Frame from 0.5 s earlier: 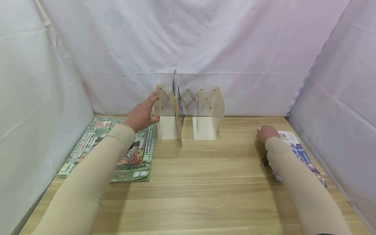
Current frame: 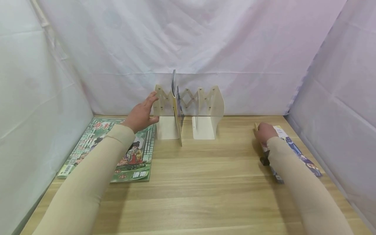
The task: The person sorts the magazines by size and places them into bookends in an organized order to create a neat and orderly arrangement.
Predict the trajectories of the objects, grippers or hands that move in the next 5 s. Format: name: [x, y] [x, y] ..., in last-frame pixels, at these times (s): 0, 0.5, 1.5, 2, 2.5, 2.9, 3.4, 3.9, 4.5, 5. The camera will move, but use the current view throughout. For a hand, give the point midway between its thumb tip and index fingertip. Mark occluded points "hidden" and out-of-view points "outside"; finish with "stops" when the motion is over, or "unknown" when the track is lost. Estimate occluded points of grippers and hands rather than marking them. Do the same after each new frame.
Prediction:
purple magazine with yellow back cover: [294, 151] [284, 148] [267, 149] [260, 144] [255, 137] [251, 133] [247, 132] [244, 130] [233, 126] [220, 124]
right hand: [260, 134] [259, 130] [262, 128] [263, 127] [269, 126] [273, 123] [278, 123] [276, 123] [264, 119] [247, 117]

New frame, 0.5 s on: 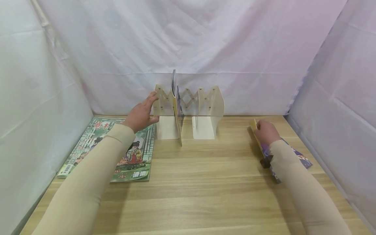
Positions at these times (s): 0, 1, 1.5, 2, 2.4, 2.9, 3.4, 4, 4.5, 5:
purple magazine with yellow back cover: [284, 148] [267, 149] [260, 144] [255, 137] [251, 133] [247, 132] [244, 130] [233, 126] [220, 124] [208, 122]
right hand: [259, 130] [262, 128] [263, 127] [269, 126] [273, 123] [278, 123] [276, 123] [264, 119] [247, 117] [231, 115]

